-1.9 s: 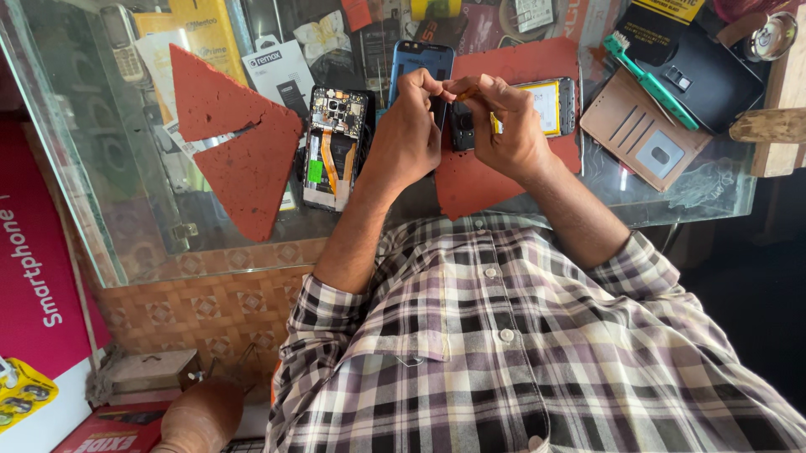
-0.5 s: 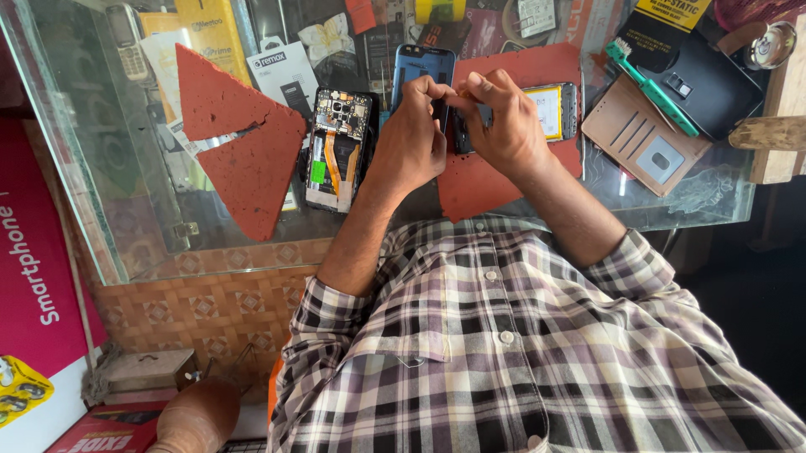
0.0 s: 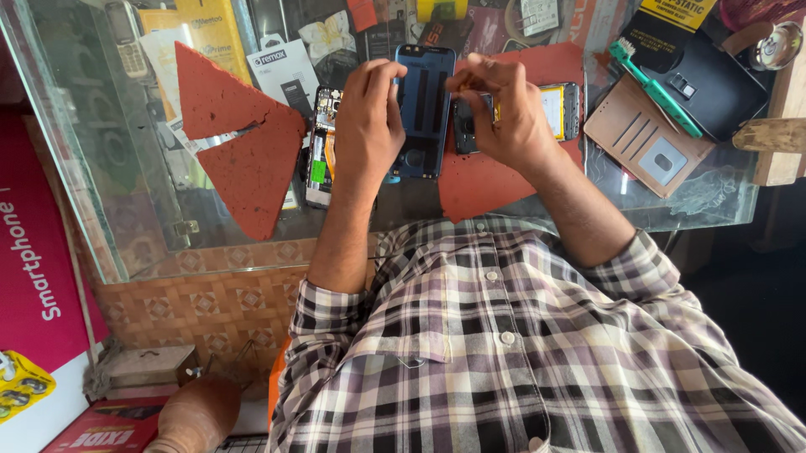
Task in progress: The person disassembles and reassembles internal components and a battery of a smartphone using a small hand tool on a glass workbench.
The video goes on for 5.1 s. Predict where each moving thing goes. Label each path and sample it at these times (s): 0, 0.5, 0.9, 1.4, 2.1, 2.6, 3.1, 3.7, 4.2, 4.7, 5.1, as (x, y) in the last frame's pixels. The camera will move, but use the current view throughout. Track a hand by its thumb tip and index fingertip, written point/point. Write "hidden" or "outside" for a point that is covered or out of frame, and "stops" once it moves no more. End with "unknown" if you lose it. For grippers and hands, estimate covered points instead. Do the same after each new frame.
small orange screwdriver: hidden hidden hidden hidden hidden hidden (516, 152) (482, 148) (470, 140) hidden hidden
left hand: (393, 86)/(398, 69) (401, 95)/(394, 96) (398, 96)/(391, 101) (404, 97)/(395, 89) (429, 147)/(398, 130) (440, 148)/(413, 129) (465, 160)/(436, 140) (462, 151)/(438, 133) (448, 156)/(441, 126) (426, 145)/(422, 121) (389, 126)/(397, 114)
right hand: (459, 92)/(479, 61) (454, 98)/(474, 66) (442, 104)/(453, 72) (450, 98)/(462, 76) (454, 94)/(464, 75) (466, 90)/(481, 64) (496, 160)/(557, 141) (480, 154)/(497, 142) (474, 143)/(484, 129) (469, 153)/(462, 140) (462, 149)/(460, 130)

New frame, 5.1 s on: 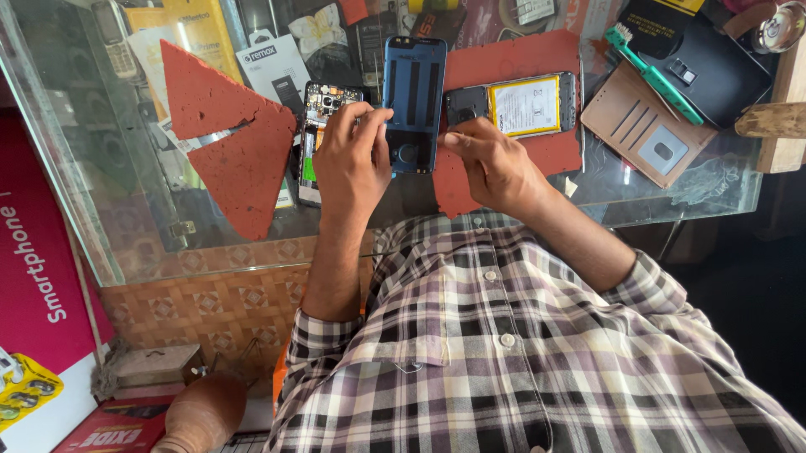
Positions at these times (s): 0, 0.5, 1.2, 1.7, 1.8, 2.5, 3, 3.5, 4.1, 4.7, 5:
small orange screwdriver: hidden hidden hidden hidden hidden hidden (486, 137) (496, 156) (490, 156) (478, 147) (493, 112)
left hand: (379, 127)/(386, 114) (395, 131)/(395, 116) (434, 118)/(430, 121) (435, 120)/(425, 125) (432, 125)/(424, 122) (429, 141)/(409, 115) (441, 149)/(414, 129) (462, 155)/(437, 137) (462, 153)/(439, 136) (459, 139)/(432, 120) (462, 132)/(444, 97)
right hand: (455, 148)/(451, 132) (446, 143)/(464, 114) (445, 155)/(459, 133) (453, 147)/(442, 139) (456, 151)/(443, 139) (459, 160)/(450, 146) (471, 146)/(475, 130) (479, 160)/(529, 138) (476, 163)/(512, 144) (476, 150)/(497, 137) (493, 118)/(509, 100)

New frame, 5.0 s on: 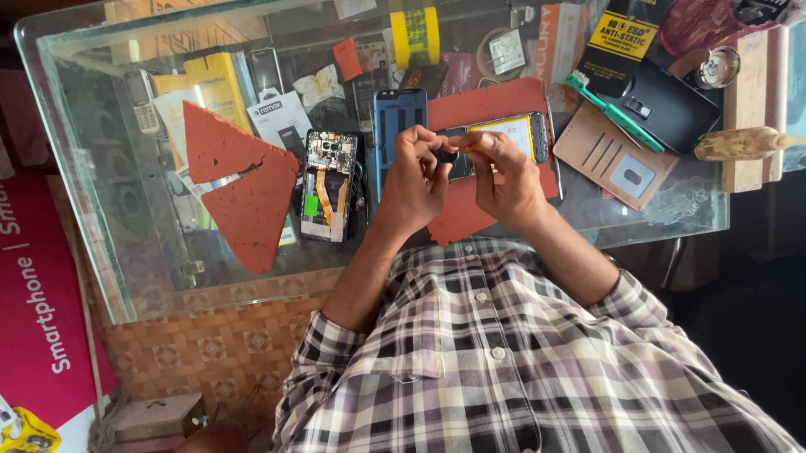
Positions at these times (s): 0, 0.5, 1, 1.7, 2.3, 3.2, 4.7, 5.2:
small orange screwdriver: (472, 146) (473, 141) (464, 151) (459, 152) (473, 142) (484, 121) (483, 120) (472, 123)
left hand: (449, 166)/(431, 136) (440, 172)/(434, 135) (427, 180)/(421, 147) (424, 182)/(416, 149) (428, 175)/(421, 140) (439, 160)/(431, 124) (430, 159)/(422, 123) (425, 160)/(417, 126)
right hand: (474, 152)/(483, 135) (479, 144)/(487, 124) (470, 152)/(478, 136) (468, 152)/(474, 135) (477, 143)/(478, 120) (488, 129)/(502, 111) (484, 125)/(500, 109) (475, 127)/(489, 110)

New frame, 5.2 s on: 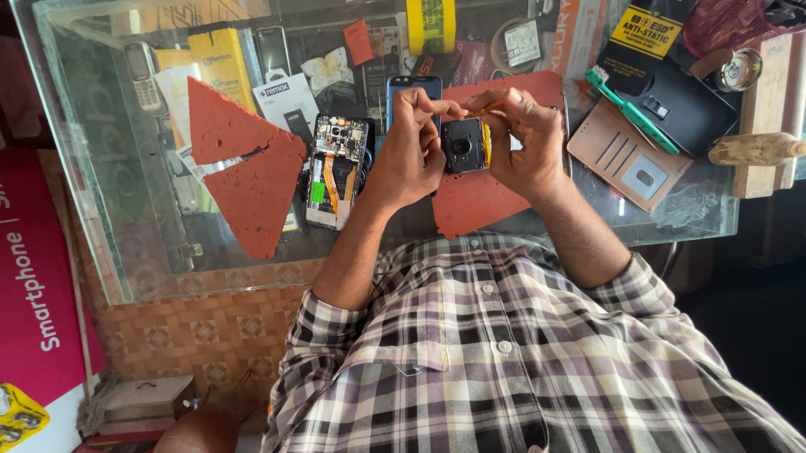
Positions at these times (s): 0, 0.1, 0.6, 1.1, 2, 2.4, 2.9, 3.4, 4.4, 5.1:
blue phone back cover: (403, 101) (403, 101) (403, 101) (403, 101) (419, 133) (418, 134) (423, 126) (429, 129) (415, 143) (414, 144)
opened smartphone with yellow-edged battery: (490, 143) (490, 143) (490, 143) (490, 143) (490, 143) (490, 143) (490, 143) (490, 143) (490, 143) (515, 144)
small orange screwdriver: (489, 111) (481, 117) (475, 123) (458, 127) hidden hidden hidden hidden (594, 85) (598, 98)
left hand: (435, 148)/(430, 112) (432, 153)/(425, 117) (431, 159)/(427, 125) (432, 154)/(425, 121) (454, 156)/(426, 111) (448, 153)/(422, 113) (462, 175)/(428, 111) (459, 177)/(433, 112) (400, 136)/(370, 103) (409, 143)/(388, 116)
right hand: (490, 116)/(509, 98) (487, 121)/(503, 103) (484, 127)/(499, 104) (473, 127)/(476, 106) (449, 125)/(466, 94) (452, 130)/(464, 99) (446, 136)/(469, 102) (450, 134)/(458, 109) (590, 105)/(595, 104) (504, 181)/(530, 110)

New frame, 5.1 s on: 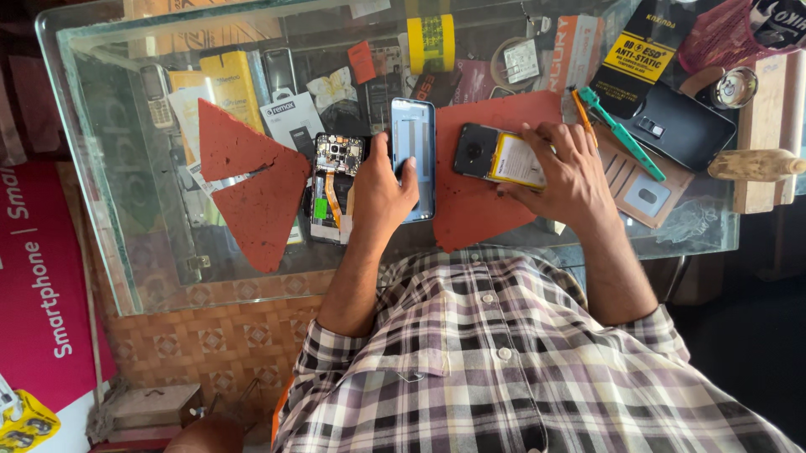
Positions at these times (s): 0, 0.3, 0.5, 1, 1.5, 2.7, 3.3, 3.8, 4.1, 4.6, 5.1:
blue phone back cover: (414, 160) (417, 149) (415, 148) (399, 150) (391, 163) (464, 207) (468, 211) (469, 212) stops
left hand: (412, 158)/(392, 133) (416, 164)/(404, 122) (418, 169)/(406, 124) (399, 157)/(390, 141) (390, 168)/(381, 147) (444, 185)/(450, 180) (446, 183)/(451, 183) (450, 183)/(455, 185) (453, 184)/(457, 181) (456, 185)/(459, 181) (461, 188)/(464, 184)
right hand: (503, 194)/(527, 126) (502, 189)/(534, 128) (502, 188)/(531, 127) (502, 188)/(531, 127) (480, 163)/(481, 149) (488, 175)/(490, 164) (480, 190)/(485, 181) (475, 192)/(481, 180) (475, 190)/(482, 177) (476, 193)/(477, 177) (478, 197)/(479, 182)

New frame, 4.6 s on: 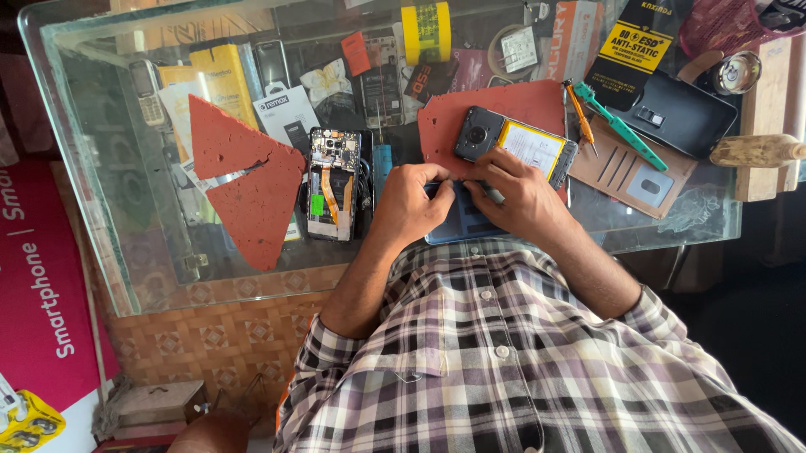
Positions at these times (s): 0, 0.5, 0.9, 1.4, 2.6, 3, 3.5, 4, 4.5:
left hand: (450, 183)/(453, 178) (455, 186)/(459, 182) (441, 191)/(450, 175) (433, 195)/(443, 176) (427, 198)/(435, 178) (429, 192)/(437, 172) (432, 187)/(442, 166) (436, 184)/(446, 165) (442, 192)/(452, 169)
right hand: (471, 191)/(471, 175) (473, 195)/(474, 179) (468, 190)/(471, 179) (477, 194)/(465, 171) (434, 99)/(437, 93) (475, 139)/(472, 137) (485, 156)/(482, 156) (467, 177)/(470, 169) (460, 179)/(468, 172)

